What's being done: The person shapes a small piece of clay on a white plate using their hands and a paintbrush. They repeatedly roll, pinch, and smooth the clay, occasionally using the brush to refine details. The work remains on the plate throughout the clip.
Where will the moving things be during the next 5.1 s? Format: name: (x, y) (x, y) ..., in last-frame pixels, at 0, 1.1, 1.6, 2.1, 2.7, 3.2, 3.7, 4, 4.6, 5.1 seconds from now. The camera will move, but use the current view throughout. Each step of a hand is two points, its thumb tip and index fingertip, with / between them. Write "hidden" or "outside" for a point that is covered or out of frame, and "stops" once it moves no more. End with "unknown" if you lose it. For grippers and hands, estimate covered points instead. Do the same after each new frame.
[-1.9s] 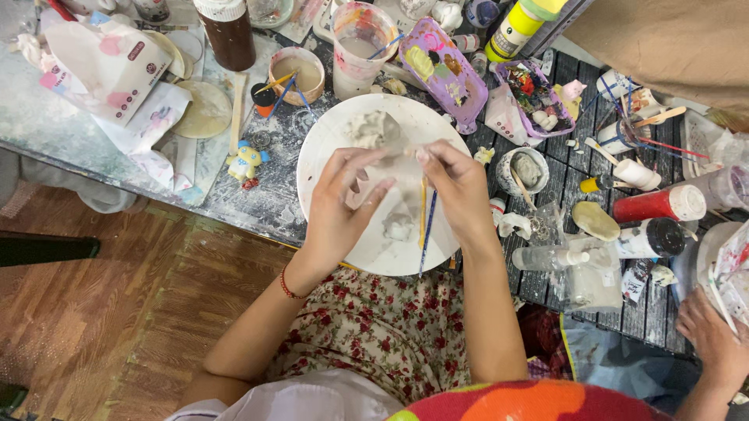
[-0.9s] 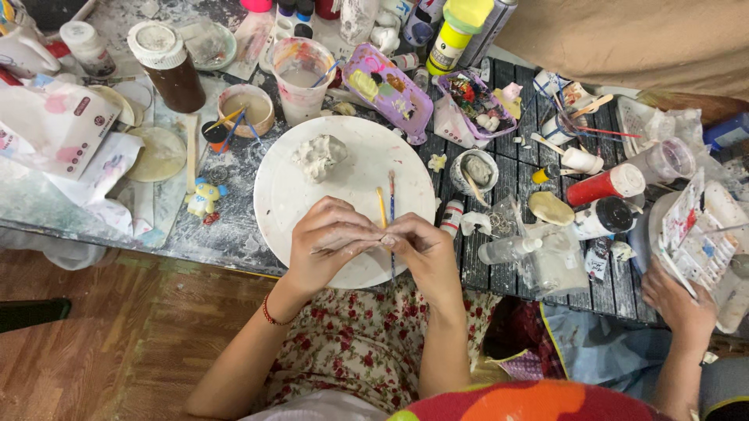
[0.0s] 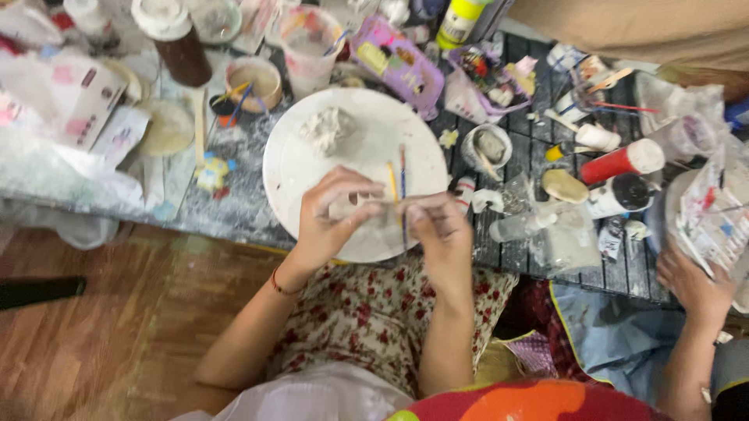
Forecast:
tiny piece of clay: (396, 205) (451, 225) (410, 231) (410, 227) (427, 226) (421, 230) (428, 256) (424, 301) hidden hidden
left hand: (376, 208)/(375, 190) (353, 172)/(358, 152) (348, 171)/(354, 153) (347, 171)/(354, 155) (349, 173)/(356, 156) (347, 171)/(353, 153) (379, 240)/(401, 213) (407, 234)/(464, 228) (434, 249)/(487, 253) (432, 251)/(487, 256)
right hand: (412, 211)/(412, 209) (454, 218)/(452, 222) (414, 228)/(416, 222) (414, 226)/(414, 217) (429, 226)/(423, 213) (422, 226)/(423, 224) (427, 254)/(431, 244) (430, 301)/(425, 279) (438, 340)/(447, 315) (440, 364)/(446, 318)

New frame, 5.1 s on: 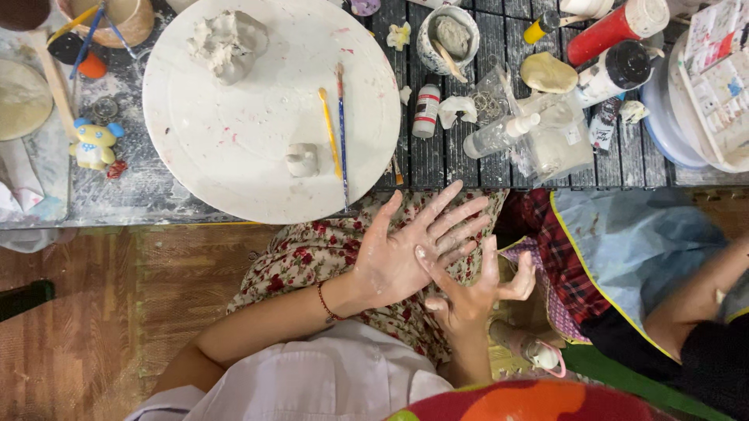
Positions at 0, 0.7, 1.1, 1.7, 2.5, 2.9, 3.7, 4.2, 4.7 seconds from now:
tiny piece of clay: hidden hidden (426, 268) (412, 276) (415, 281) (459, 266) (466, 274) stops
left hand: (398, 190)/(463, 182) (395, 193)/(468, 186) (394, 194)/(465, 186) (395, 195)/(465, 188) (399, 200)/(469, 200) (449, 262)/(465, 265) (451, 278)/(460, 271) stops
right hand: (427, 305)/(429, 254) (429, 295)/(425, 260) (425, 267)/(432, 258) (411, 284)/(417, 272) (414, 286)/(424, 281) (457, 262)/(475, 266) (459, 278)/(473, 264) stops

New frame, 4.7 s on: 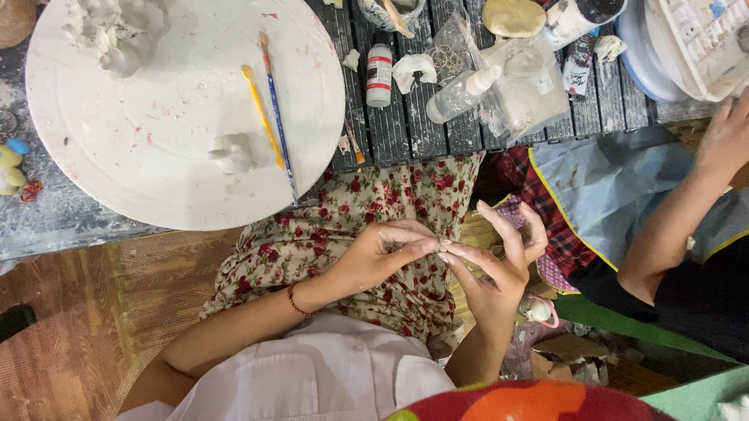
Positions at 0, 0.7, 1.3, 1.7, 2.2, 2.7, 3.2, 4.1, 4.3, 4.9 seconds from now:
tiny piece of clay: (442, 247) (432, 237) (408, 194) (401, 191) (409, 197) (408, 209) (354, 189) (212, 137) hidden hidden
yellow paintbrush: (263, 117) (263, 117) (263, 117) (263, 117) (263, 117) (263, 117) (263, 117) (321, 107) (339, 131) (330, 177)
left hand: (429, 251)/(440, 249) (421, 239)/(429, 234) (401, 196)/(412, 195) (392, 185)/(408, 195) (400, 202)/(409, 199) (398, 213)/(409, 208) (321, 252)/(307, 237) (218, 144)/(197, 134) (215, 144)/(191, 139) (228, 146)/(205, 144)
right hand: (440, 253)/(451, 241) (435, 246)/(439, 234) (412, 207)/(417, 192) (413, 204)/(417, 191) (413, 205)/(418, 193) (412, 215)/(414, 201) (366, 191)/(359, 176) (335, 94)/(339, 90) (364, 122)/(366, 114) (355, 179)/(336, 159)

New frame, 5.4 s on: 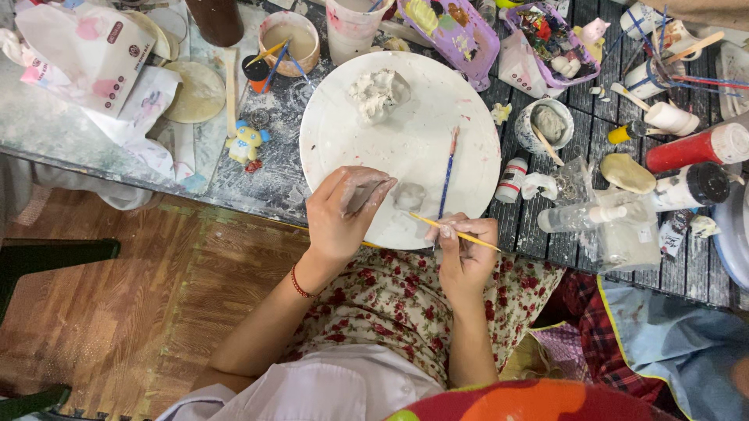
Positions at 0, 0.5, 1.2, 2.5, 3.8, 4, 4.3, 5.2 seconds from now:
yellow paintbrush: (456, 233) (457, 231) (459, 233) (456, 227) (436, 251) stops
right hand: (446, 226)/(459, 226) (449, 224)/(462, 226) (450, 225)/(463, 227) (451, 220)/(465, 223) (426, 239)/(442, 243) stops

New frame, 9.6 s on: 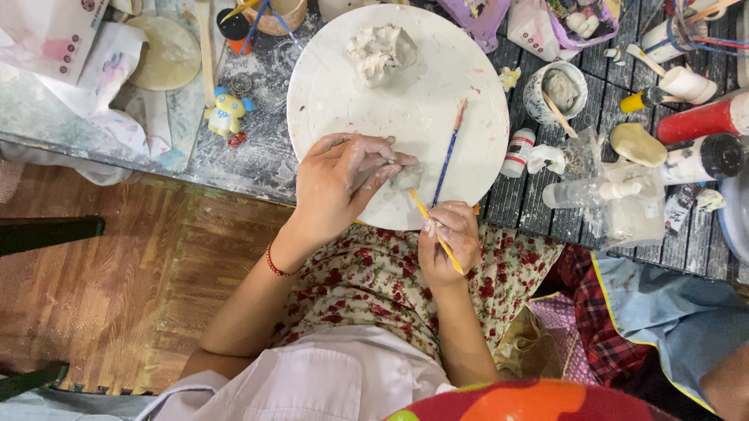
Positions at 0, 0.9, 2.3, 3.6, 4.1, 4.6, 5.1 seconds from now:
tiny piece of clay: hidden hidden hidden (444, 256) (442, 254) (433, 247) (425, 240)
yellow paintbrush: (437, 232) (433, 234) (420, 123) (420, 123) (420, 123) (420, 123) (422, 103)
small clear spray bottle: (590, 192) (590, 192) (590, 192) (490, 313) (547, 273) (574, 201) (574, 203)
left hand: (394, 167)/(382, 153) (392, 167)/(382, 150) (382, 161)/(376, 146) (435, 263)/(441, 251) (430, 256)/(440, 247) (422, 248)/(427, 236) (421, 246)/(426, 238)
right hand: (427, 220)/(445, 227) (422, 220)/(440, 228) (497, 127)/(524, 109) (454, 306)/(498, 302) (518, 245)/(564, 249) (535, 171)/(578, 174) (425, 115)/(438, 112)

